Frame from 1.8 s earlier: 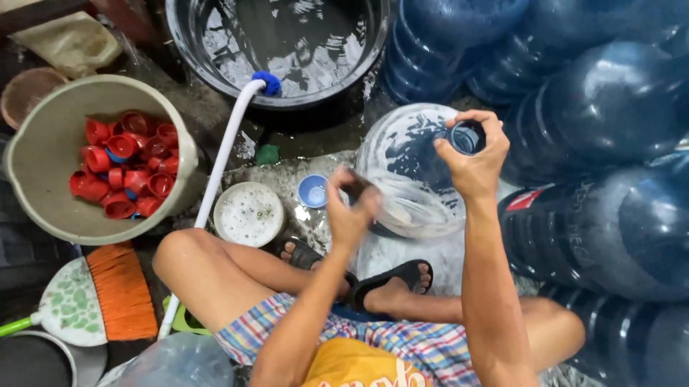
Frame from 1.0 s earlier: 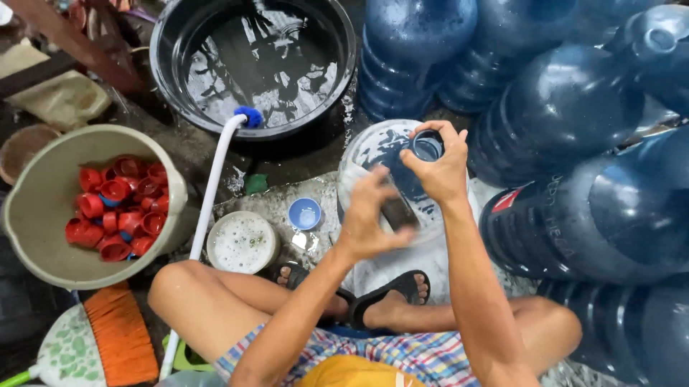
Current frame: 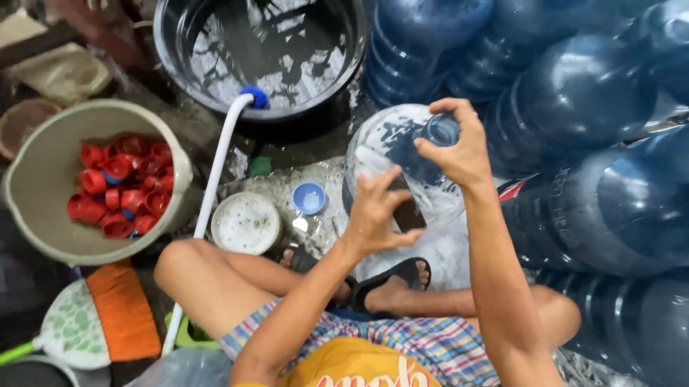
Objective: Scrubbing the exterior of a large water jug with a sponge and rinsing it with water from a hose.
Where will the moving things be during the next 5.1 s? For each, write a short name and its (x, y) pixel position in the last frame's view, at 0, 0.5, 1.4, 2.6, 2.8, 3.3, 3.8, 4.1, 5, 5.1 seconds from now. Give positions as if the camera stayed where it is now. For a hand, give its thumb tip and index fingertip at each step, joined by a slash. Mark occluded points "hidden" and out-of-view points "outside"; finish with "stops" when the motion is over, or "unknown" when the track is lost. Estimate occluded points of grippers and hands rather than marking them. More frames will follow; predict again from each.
large blue water jug with red label: (407, 172) (399, 161) (414, 142) (415, 130) (417, 143) (450, 119) (442, 102) (434, 128) stops
small rectangular scrubbing sponge: (406, 211) (361, 227) (312, 244) stops
light blue plastic cup: (309, 198) (308, 189) (307, 177) (389, 10) (423, 1) (275, 66) (296, 73) (383, 29) (305, 55) (286, 66)
left hand: (421, 230)/(409, 194) (312, 184)/(308, 195) (304, 187)/(296, 185) (369, 54)/(351, 7) (393, 51)/outside (268, 82)/(239, 61) (284, 87)/(279, 78) (357, 57)/(351, 43) (305, 71)/(271, 51) (288, 84)/(258, 66)
right hand: (420, 144)/(434, 111) (417, 130)/(439, 104) (428, 105)/(450, 76) (433, 53)/(445, 28) (456, 67)/(468, 38) (489, 68)/(504, 39) (471, 60)/(502, 37) (494, 19)/(525, 22) (503, 42)/(507, 44) (508, 40)/(513, 45)

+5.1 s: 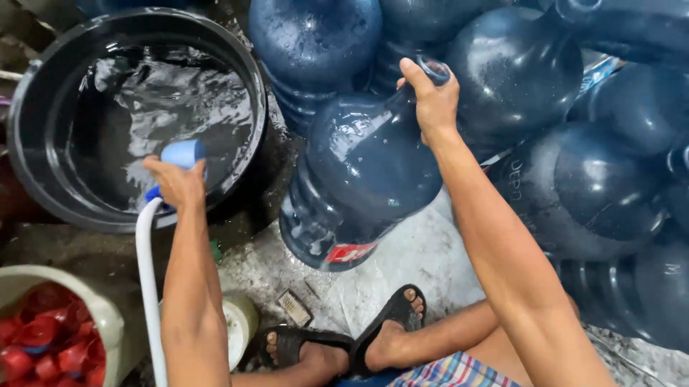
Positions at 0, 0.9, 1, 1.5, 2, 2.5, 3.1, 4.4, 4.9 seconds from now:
large blue water jug with red label: (362, 175) (368, 184) (368, 194) (381, 217) (341, 223) (340, 218) (338, 217) (358, 224) (363, 227)
light blue plastic cup: (183, 157) (279, 143) (255, 152) (186, 238) stops
left hand: (199, 160)/(156, 158) (273, 160)/(249, 119) (260, 151)/(227, 130) (246, 263)/(265, 253) (253, 283)/(271, 273) (244, 298)/(262, 290) (276, 296)/(293, 292) (267, 276)/(302, 269) (247, 274)/(281, 257)
right hand: (407, 68)/(415, 67) (418, 69)/(428, 72) (413, 95)/(422, 96) (461, 96)/(461, 97) (458, 123)/(460, 123) (463, 130)/(464, 133) (480, 133)/(475, 139) (500, 146)/(485, 147) (481, 145)/(465, 147)

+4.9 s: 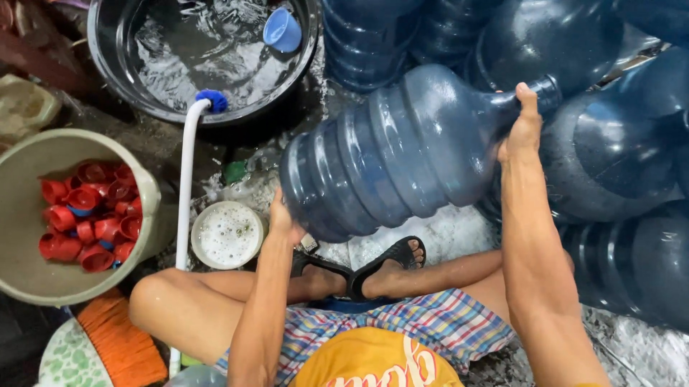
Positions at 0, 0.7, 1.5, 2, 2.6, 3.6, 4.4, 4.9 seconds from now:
large blue water jug with red label: (393, 154) (388, 122) (366, 116) (366, 123) (375, 123) (358, 126) (383, 129) (388, 138)
long white pipe brush with blue head: (183, 226) (183, 226) (185, 217) (175, 171) (194, 184) (28, 274) (108, 328) (123, 316)
left hand: (278, 178)/(310, 176) (261, 183)/(262, 176) (185, 178)/(173, 171) (181, 143)/(166, 125) (204, 160)/(194, 141) (84, 226)/(82, 195) (187, 254)/(186, 248) (168, 293)/(171, 256)
right hand: (522, 83)/(505, 92) (428, 92)/(449, 76) (366, 104)/(389, 85) (364, 106)/(389, 89) (363, 107)/(386, 93) (364, 110)/(381, 87) (374, 108)/(393, 85) (403, 114)/(409, 73)

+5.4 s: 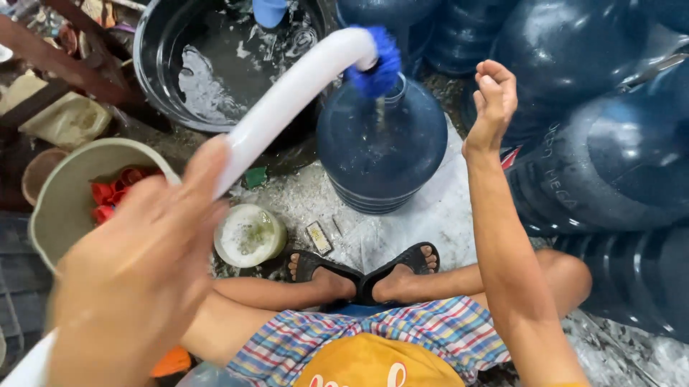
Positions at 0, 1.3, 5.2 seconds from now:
large blue water jug with red label: (381, 143) (392, 151) (420, 152)
long white pipe brush with blue head: (162, 231) (213, 179) (360, 273)
left hand: (210, 219)/(222, 158) (312, 140)/(332, 104) (366, 283)/(358, 282)
right hand: (488, 83)/(484, 65) (372, 104)/(383, 78) (369, 231)/(364, 235)

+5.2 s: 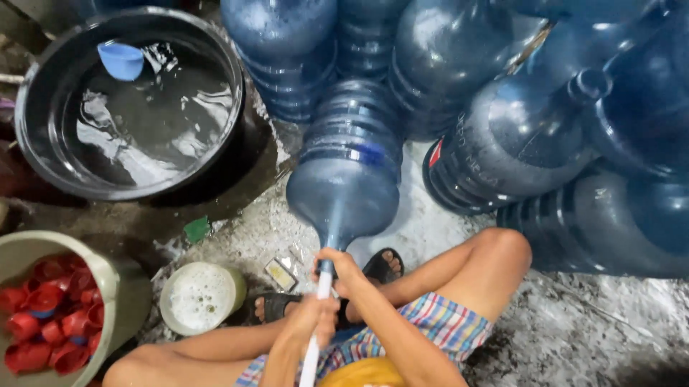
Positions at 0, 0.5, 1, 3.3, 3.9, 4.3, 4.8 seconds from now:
large blue water jug with red label: (347, 167) (350, 172) (346, 161) (345, 172) (336, 175) (336, 168) (329, 157)
long white pipe brush with blue head: (322, 296) (327, 296) (328, 295) (321, 299) (321, 298) (325, 286) (333, 274)
left hand: (330, 303)/(322, 305) (331, 315)/(332, 314) (333, 327)/(326, 328) (327, 334)/(327, 331) (330, 314)/(325, 311) (336, 293)/(336, 291) (337, 284)/(333, 284)
right hand: (320, 253)/(316, 258) (321, 257)/(317, 261) (324, 253)/(321, 253) (323, 268)/(319, 262) (321, 264)/(317, 259) (324, 254)/(322, 255) (325, 243)/(323, 248)

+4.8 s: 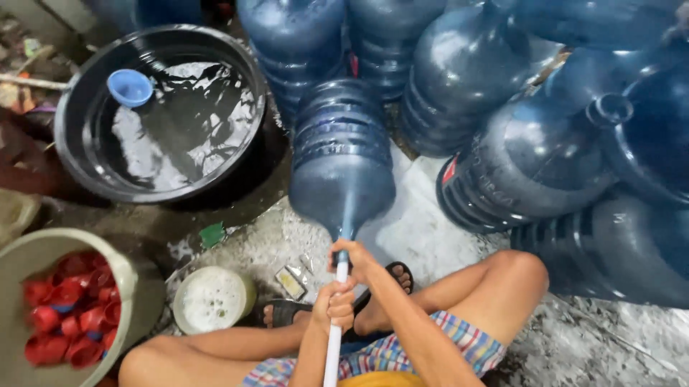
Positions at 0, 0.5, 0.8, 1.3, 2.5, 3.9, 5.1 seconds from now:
long white pipe brush with blue head: (341, 277) (336, 280) (327, 283) (337, 284) (329, 278) (332, 283) (332, 285)
left hand: (345, 287)/(341, 287) (341, 283)/(335, 291) (328, 301)/(331, 309) (338, 288)/(338, 300) (336, 294)/(334, 295) (330, 303)/(338, 322) (335, 296)/(339, 312)

